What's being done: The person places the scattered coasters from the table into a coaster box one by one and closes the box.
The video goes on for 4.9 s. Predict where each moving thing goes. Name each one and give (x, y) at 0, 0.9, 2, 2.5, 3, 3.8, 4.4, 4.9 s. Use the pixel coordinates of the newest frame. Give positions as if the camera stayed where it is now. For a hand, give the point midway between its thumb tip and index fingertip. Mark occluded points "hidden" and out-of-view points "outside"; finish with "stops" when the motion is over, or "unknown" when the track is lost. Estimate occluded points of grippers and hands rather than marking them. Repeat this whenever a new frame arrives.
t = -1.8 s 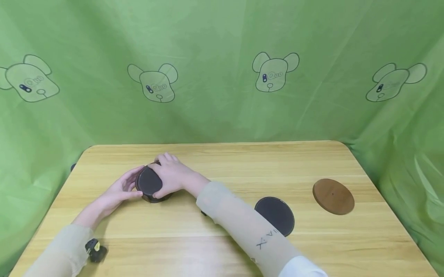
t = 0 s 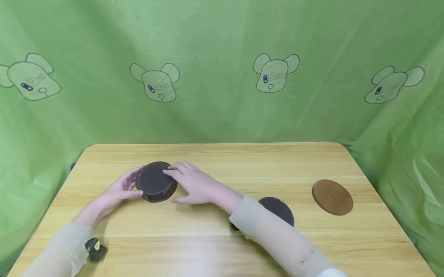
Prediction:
right hand: (179, 184) (214, 193) (250, 199) (262, 205) (271, 209) (276, 216) stops

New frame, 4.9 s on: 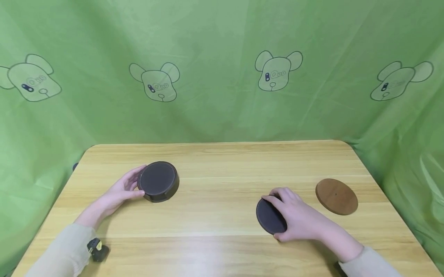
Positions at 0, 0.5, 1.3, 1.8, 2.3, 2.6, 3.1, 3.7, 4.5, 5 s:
round black coaster: (275, 215) (268, 206) (250, 192) (237, 187) (224, 185) (218, 184) (207, 184) (196, 184) (174, 181) (160, 177)
right hand: (278, 213) (273, 204) (256, 190) (243, 186) (231, 183) (225, 183) (215, 183) (203, 182) (183, 181) (170, 177)

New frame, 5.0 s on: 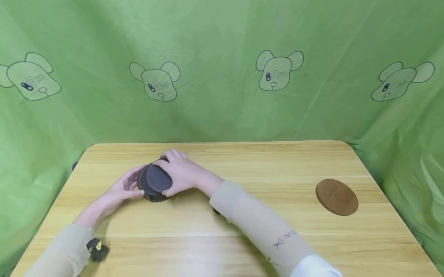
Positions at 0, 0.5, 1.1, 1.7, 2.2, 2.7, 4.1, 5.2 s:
right hand: (170, 177) (166, 176) (163, 178) (162, 178) (167, 176) (182, 171) (232, 165) (266, 167)

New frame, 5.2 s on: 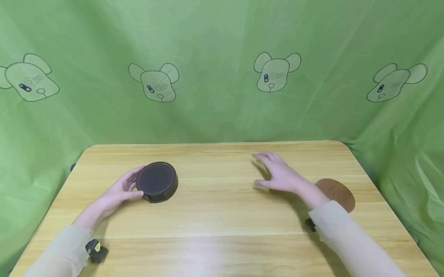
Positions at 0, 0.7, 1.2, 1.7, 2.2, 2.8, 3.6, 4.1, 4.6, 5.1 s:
round brown coaster: (335, 195) (335, 195) (335, 195) (335, 195) (335, 195) (333, 196) (332, 195) (322, 188) (307, 183) (294, 179)
right hand: (264, 167) (290, 172) (311, 177) (324, 183) (334, 188) (334, 191) (333, 191) (325, 185) (311, 181) (299, 177)

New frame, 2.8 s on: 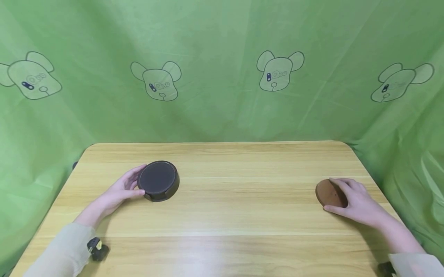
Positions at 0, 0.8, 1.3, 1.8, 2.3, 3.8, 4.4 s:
round brown coaster: (336, 197) (335, 196) (325, 188) (309, 183) (297, 180) (258, 175) (242, 173)
right hand: (336, 192) (336, 191) (327, 186) (313, 181) (301, 177) (265, 172) (249, 171)

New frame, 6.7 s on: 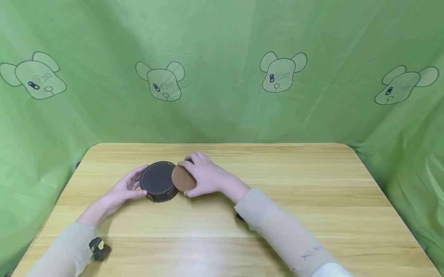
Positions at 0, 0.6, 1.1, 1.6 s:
round brown coaster: (185, 177) (166, 177) (158, 176) (155, 178)
right hand: (193, 177) (175, 177) (167, 176) (163, 177)

